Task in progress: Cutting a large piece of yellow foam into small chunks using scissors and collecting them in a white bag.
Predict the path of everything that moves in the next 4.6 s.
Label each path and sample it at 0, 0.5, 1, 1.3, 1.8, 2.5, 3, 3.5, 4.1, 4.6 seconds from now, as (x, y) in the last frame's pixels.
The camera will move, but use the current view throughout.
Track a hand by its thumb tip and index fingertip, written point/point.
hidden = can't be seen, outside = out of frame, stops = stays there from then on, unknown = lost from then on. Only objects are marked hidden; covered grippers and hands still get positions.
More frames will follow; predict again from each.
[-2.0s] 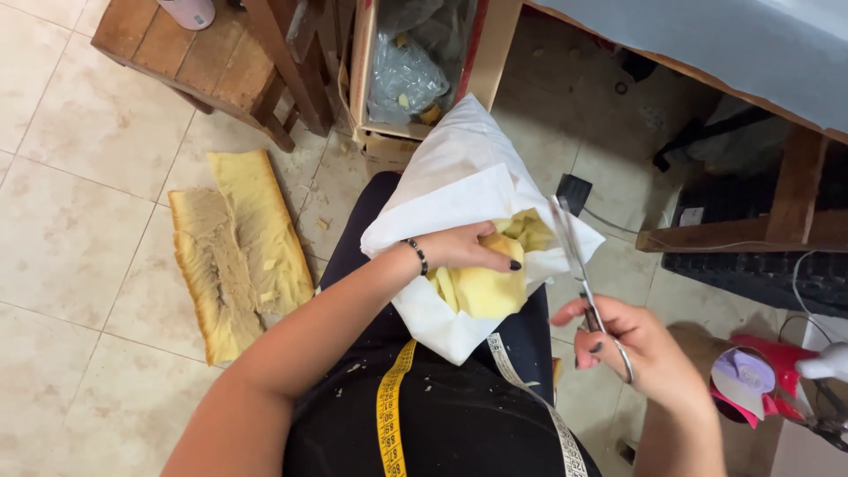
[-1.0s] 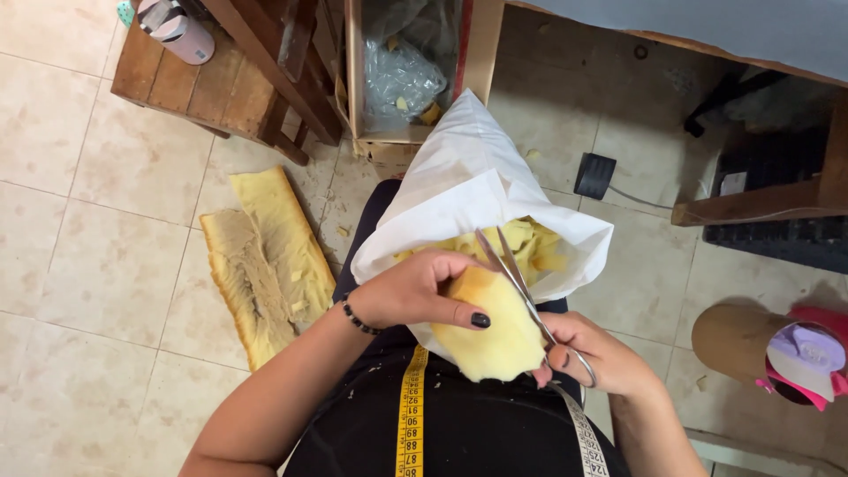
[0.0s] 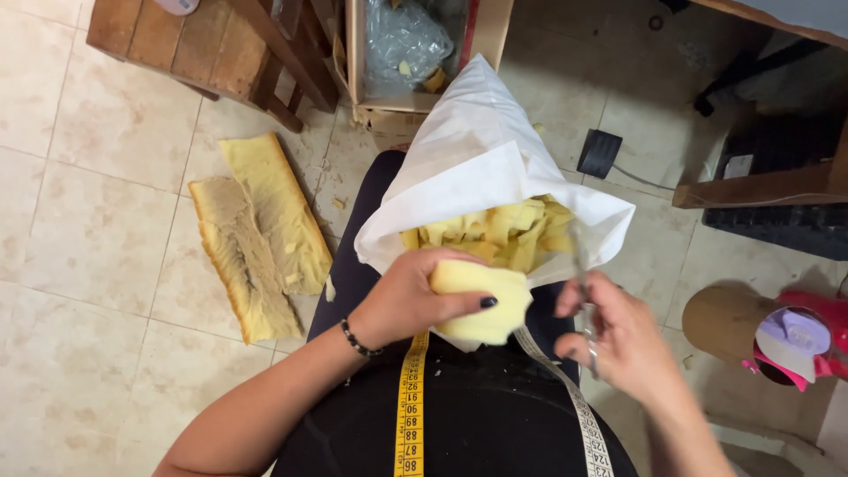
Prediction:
metal scissors: (584, 298) (523, 313) (524, 299) (533, 291) (526, 310) (516, 297) (545, 290) (508, 290) (516, 268) (522, 293)
large yellow foam piece: (480, 301) (472, 306) (467, 299) (458, 300) (464, 299) (463, 306) (459, 290) (459, 298) (460, 280) (459, 290)
left hand: (488, 302)/(486, 269) (478, 302)/(476, 269) (477, 285)/(471, 263) (471, 293)/(461, 256) (464, 297)/(445, 273) (474, 281)/(472, 265) (468, 279)/(453, 256) (474, 296)/(471, 260) (474, 283)/(467, 245) (472, 285)/(463, 251)
right hand: (553, 345)/(558, 306) (526, 371)/(549, 328) (527, 340)/(560, 338) (533, 331)/(556, 335) (522, 360)/(537, 322) (523, 336)/(561, 326) (536, 339)/(561, 327) (508, 340)/(538, 299) (521, 306)/(550, 307) (519, 338)/(541, 311)

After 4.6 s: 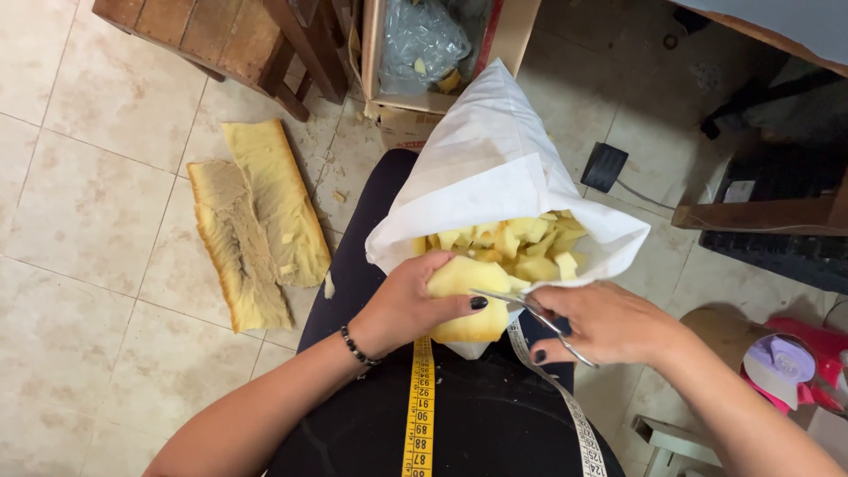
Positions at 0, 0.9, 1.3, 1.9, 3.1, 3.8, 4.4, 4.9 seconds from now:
metal scissors: (529, 305) (532, 298) (553, 286) (599, 367) (677, 259) (586, 257) (756, 297) (784, 325)
large yellow foam piece: (466, 298) (455, 308) (483, 308) (471, 319) (481, 321) (522, 274) (653, 272) (690, 278)
white fabric bag: (497, 192) (497, 192) (497, 192) (497, 192) (503, 194) (522, 200) (494, 203) (497, 200)
left hand: (482, 294)/(473, 258) (474, 308)/(466, 273) (500, 322)/(502, 277) (498, 316)/(512, 276) (503, 317)/(524, 277) (521, 269)/(526, 213) (430, 280)/(455, 270) (527, 294)/(535, 282)
right hand: (523, 350)/(545, 324) (542, 343)/(570, 350) (565, 298)/(583, 344) (597, 400)/(639, 426) (605, 298)/(619, 283) (528, 320)/(552, 283) (648, 313)/(675, 281) (680, 324)/(716, 283)

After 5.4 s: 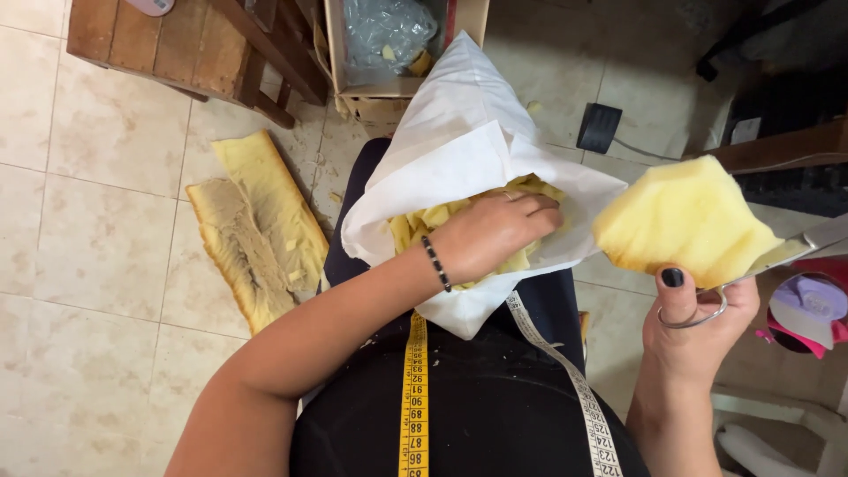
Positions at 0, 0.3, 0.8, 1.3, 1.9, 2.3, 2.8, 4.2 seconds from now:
metal scissors: (784, 253) (779, 250) (741, 251) (635, 214) (772, 336) (818, 290) (718, 257) (519, 299)
large yellow foam piece: (682, 223) (676, 221) (637, 245) (535, 225) (754, 248) (737, 266) (601, 262) (459, 281)
left hand: (523, 226)/(553, 221) (509, 224)/(516, 223) (488, 239)/(489, 244) (482, 223)/(497, 218) (517, 228)/(535, 227) (532, 212)/(529, 213) (549, 317)/(537, 193) (472, 278)/(462, 264)
right hand: (676, 269)/(709, 223) (670, 266)/(699, 222) (651, 285)/(656, 232) (540, 257)/(556, 210) (752, 308)/(745, 232) (736, 312)/(754, 234) (601, 299)/(616, 255) (515, 323)/(531, 320)

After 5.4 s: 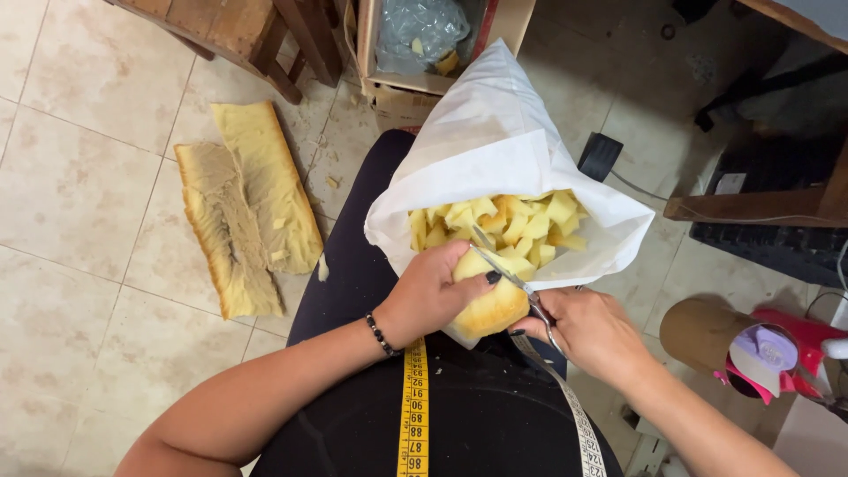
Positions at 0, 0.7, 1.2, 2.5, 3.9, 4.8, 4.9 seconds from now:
metal scissors: (522, 288) (543, 291) (517, 278) (517, 276) (557, 289) (622, 296) (696, 310)
large yellow foam piece: (488, 294) (470, 290) (480, 283) (468, 277) (507, 316) (489, 304) (487, 301)
left hand: (488, 274)/(490, 272) (480, 269)/(479, 243) (479, 265)/(468, 233) (472, 257)/(467, 237) (504, 303)/(545, 255) (503, 292)/(544, 245) (509, 292)/(544, 243)
right hand: (514, 325)/(550, 325) (533, 336)/(556, 323) (518, 317)/(555, 318) (517, 309)/(550, 305) (629, 283)/(590, 350) (718, 325)/(637, 380) (773, 369)/(679, 411)

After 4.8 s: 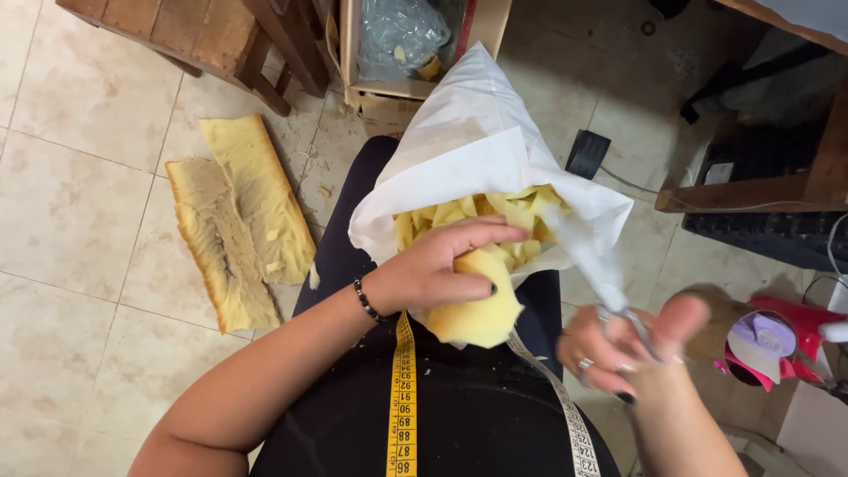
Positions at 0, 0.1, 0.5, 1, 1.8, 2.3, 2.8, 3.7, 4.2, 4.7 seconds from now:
metal scissors: (603, 285) (673, 293) (691, 296) (600, 234) (618, 288) (521, 232) (575, 224) (590, 219) (619, 303) (532, 294)
large yellow foam piece: (473, 299) (472, 297) (501, 290) (489, 308) (468, 301) (428, 330) (441, 298) (490, 322) (492, 311) (488, 303)
left hand: (486, 287)/(524, 239) (492, 287)/(525, 237) (540, 271)/(549, 233) (515, 289)/(553, 229) (480, 278)/(536, 218) (444, 297)/(508, 223) (427, 280)/(456, 227) (496, 339)/(525, 247) (495, 320)/(509, 221) (493, 305)/(485, 208)
right hand: (696, 307)/(623, 367) (747, 346)/(663, 394) (662, 350)/(629, 346) (561, 252)/(570, 255) (574, 320)/(571, 289) (518, 259)/(529, 249) (559, 248)/(565, 239) (549, 267)/(534, 239) (607, 355)/(592, 339) (546, 331)/(535, 353)

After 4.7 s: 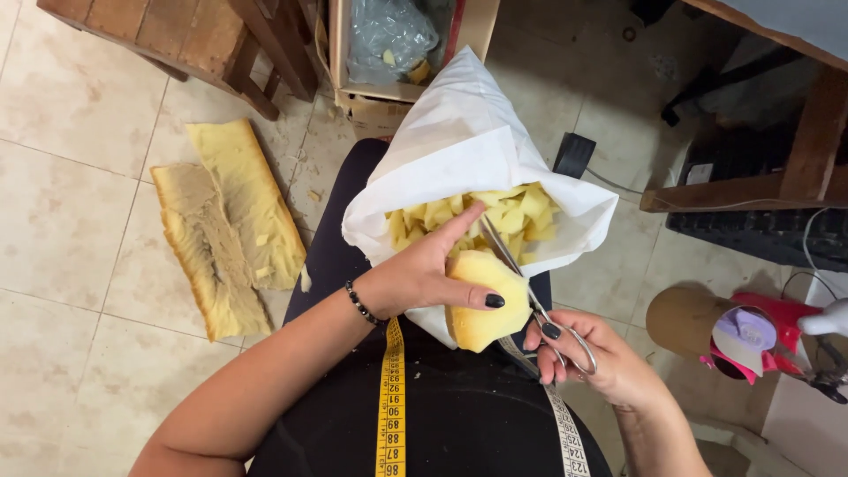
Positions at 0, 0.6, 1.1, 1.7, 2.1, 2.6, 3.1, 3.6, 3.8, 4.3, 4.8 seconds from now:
metal scissors: (527, 291) (527, 290) (515, 313) (504, 283) (505, 276) (516, 273) (501, 272) (503, 266) (507, 266) (494, 268) (500, 265)
large yellow foam piece: (486, 299) (434, 315) (452, 270) (457, 272) (450, 265) (441, 270) (449, 271) (447, 267) (436, 262) (448, 263) (439, 274)
left hand: (492, 301)/(481, 206) (428, 317)/(449, 239) (453, 267)/(450, 234) (468, 263)/(459, 241) (464, 279)/(451, 225) (447, 276)/(443, 234) (458, 272)/(447, 256) (448, 265)/(438, 235) (436, 270)/(430, 231) (445, 257)/(442, 235) (438, 265)/(437, 243)
right hand: (542, 327)/(531, 349) (557, 320)/(535, 347) (520, 364)/(516, 333) (499, 326)/(528, 324) (503, 321)/(527, 328) (512, 315)/(536, 320) (492, 317)/(523, 291) (497, 299)/(520, 312) (506, 300)/(523, 307) (490, 304)/(513, 307) (508, 301)/(538, 319)

